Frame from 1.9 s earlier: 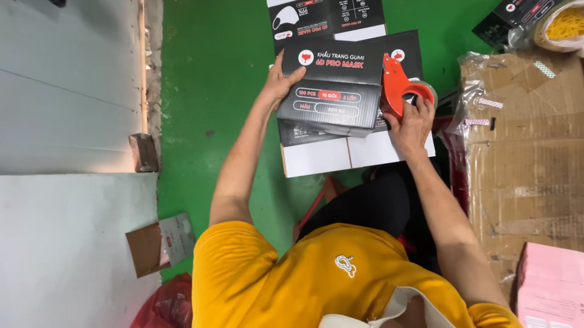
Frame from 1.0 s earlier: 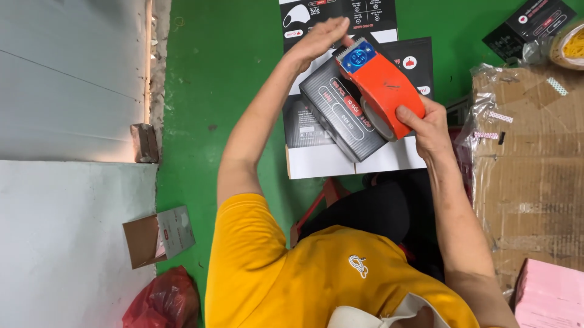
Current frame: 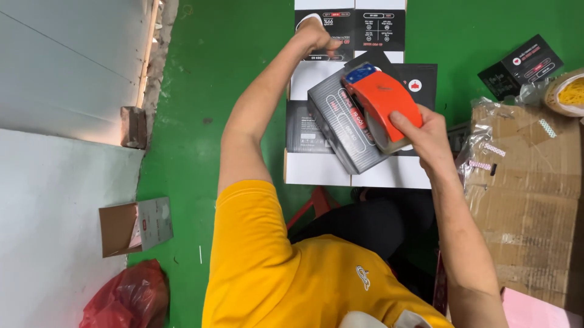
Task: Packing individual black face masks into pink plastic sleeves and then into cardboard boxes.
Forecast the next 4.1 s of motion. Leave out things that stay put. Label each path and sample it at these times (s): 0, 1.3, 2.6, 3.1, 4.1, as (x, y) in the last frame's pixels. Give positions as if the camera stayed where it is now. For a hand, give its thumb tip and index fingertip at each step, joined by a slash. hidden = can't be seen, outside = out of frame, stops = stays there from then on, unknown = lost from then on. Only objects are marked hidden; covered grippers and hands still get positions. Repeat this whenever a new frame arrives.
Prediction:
orange tape dispenser: (382, 105) (435, 174) (484, 146) (542, 125) (559, 111)
closed black printed mask box: (354, 118) (364, 81) hidden hidden hidden
black mask carton with white flaps: (333, 159) (333, 159) (333, 159) (383, 90) (452, 43)
left hand: (339, 46)/(329, 46) (325, 55)/(328, 49) unknown
right hand: (395, 114)/(393, 106) (448, 189)/(448, 183) (468, 170)/(493, 159) (504, 148)/(559, 139) outside

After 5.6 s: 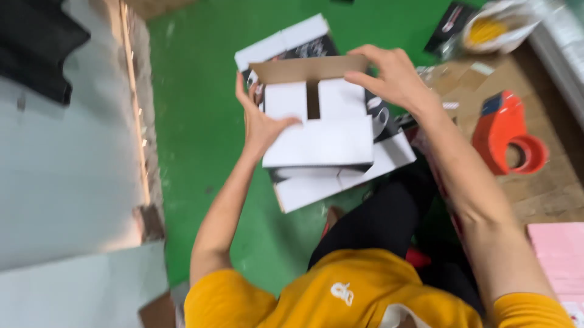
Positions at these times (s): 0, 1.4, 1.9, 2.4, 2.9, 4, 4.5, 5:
orange tape dispenser: (506, 135) (489, 126) (308, 130) (298, 136) (298, 135) (345, 139) (416, 121) (350, 101)
black mask carton with white flaps: (317, 123) (325, 137) (319, 166) (318, 170) (324, 167) (303, 173) (301, 135) (281, 98)
left hand: (301, 123)/(240, 78) (305, 124)/(270, 87) (270, 117)/(278, 115) (254, 128)/(270, 132) (271, 145)/(277, 141) (266, 166)/(258, 148) (266, 140)/(264, 111) (280, 155)/(276, 106)
right hand: (349, 79)/(355, 50) (509, 162)/(513, 136) (325, 126)/(322, 116) (300, 134)/(309, 132) (302, 135)/(311, 130) (360, 144)/(364, 129) (408, 127)/(423, 101) (341, 121)/(347, 111)

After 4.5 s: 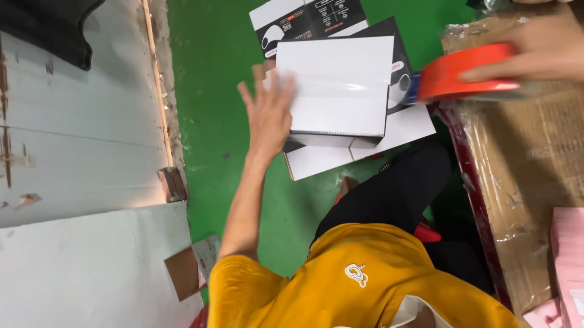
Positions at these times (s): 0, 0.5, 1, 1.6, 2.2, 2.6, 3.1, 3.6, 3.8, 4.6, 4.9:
orange tape dispenser: (465, 75) (380, 58) (375, 57) stops
black mask carton with white flaps: (333, 91) (310, 69) (315, 69) (328, 80) (298, 50) (271, 70) (263, 69) stops
stack of black face masks: hidden hidden hidden hidden hidden outside outside outside outside (498, 142) (492, 148)
left hand: (288, 105)/(286, 70) (303, 122)/(298, 65) (304, 119)/(301, 59) (340, 148)/(340, 153) (317, 97)/(317, 71) (315, 138)/(294, 113) (504, 159)/(528, 138) outside outside (516, 163)/(552, 98) (503, 179)/(560, 114)
right hand: (457, 82)/(474, 49) (369, 83)/(376, 70) (377, 51)/(376, 27) (348, 111)/(351, 91) (335, 24)/(345, 5) (336, 28)/outside outside outside outside (515, 161)/outside (520, 162)/(561, 151)

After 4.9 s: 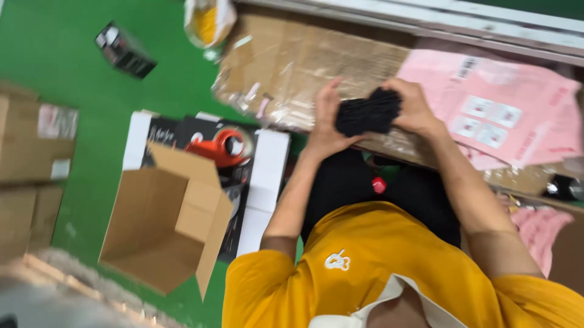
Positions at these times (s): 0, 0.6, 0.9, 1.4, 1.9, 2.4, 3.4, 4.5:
stack of black face masks: (368, 113) (353, 101) (393, 85) (402, 90) (370, 96) (402, 130) (404, 119) (378, 75)
left hand: (371, 134)/(338, 85) (372, 108)/(346, 65) (388, 88)/(377, 61) (377, 90)/(377, 68) (370, 108)/(349, 59) (394, 154)/(401, 160) (404, 164)/(411, 162) (294, 113)/(342, 88)
right hand: (372, 114)/(380, 89) (383, 112)/(387, 85) (442, 77)/(427, 68) (447, 81)/(435, 79) (369, 103)/(376, 71) (420, 129)/(431, 131) (418, 133)/(433, 133) (386, 76)/(386, 60)

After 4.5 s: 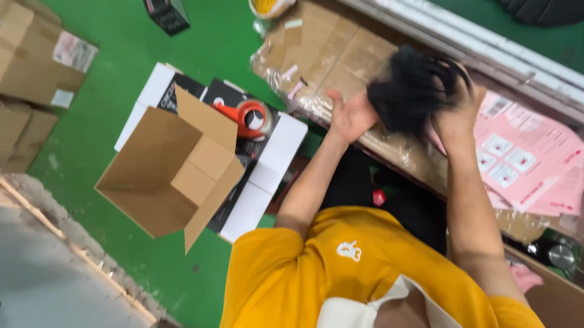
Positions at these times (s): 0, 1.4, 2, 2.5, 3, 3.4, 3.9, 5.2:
stack of black face masks: (412, 89) outside outside outside (530, 175) hidden hidden hidden
stack of black face masks: (543, 11) (543, 11) (543, 11) (543, 11) (543, 11) (543, 11) (543, 11) outside
pink plastic sleeve: (511, 150) (511, 150) (501, 133) (568, 158) (510, 180) (500, 147) (415, 93) (354, 68)
left hand: (330, 97)/(381, 87) (576, 177)/(583, 155) (551, 165)/(548, 164) (578, 177)/outside (521, 186)/(575, 141) (511, 139)/(516, 128) (412, 43)/(410, 54) outside
right hand: (431, 84)/(437, 69) outside outside outside (524, 200)/(534, 175) (513, 161)/(518, 151) (482, 99)/(530, 50) outside

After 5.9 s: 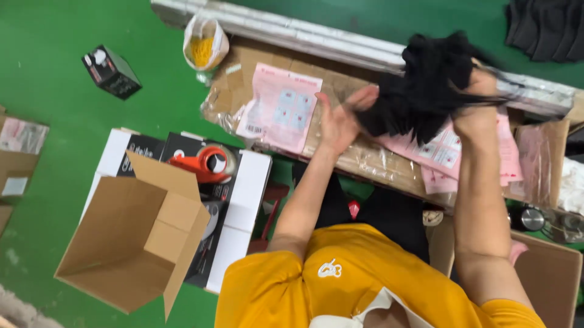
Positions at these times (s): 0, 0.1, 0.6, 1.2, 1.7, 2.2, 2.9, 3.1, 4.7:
stack of black face masks: (420, 89) (395, 94) (380, 129) (393, 149) (577, 170) (507, 156) (492, 170) (479, 141) hidden
pink plastic sleeve: (433, 148) (433, 148) (433, 148) (433, 148) (433, 148) (444, 127) (524, 154) (483, 161) (325, 99)
left hand: (317, 94)/(363, 88) (321, 106)/(371, 100) (373, 152)/(367, 111) (381, 160)/(401, 145) (499, 152)/(496, 134) (473, 144)/(474, 141) (476, 173)/(500, 96) (469, 159)/(476, 133) (326, 91)/(307, 73)
right hand: (435, 76)/(437, 65) (415, 89)/(417, 80) (382, 150)/(392, 111) (386, 142)/(406, 101) (547, 176)/outside (498, 163)/(508, 154) (501, 185)/(500, 167) (494, 172)/(495, 148) (349, 98)/(354, 84)

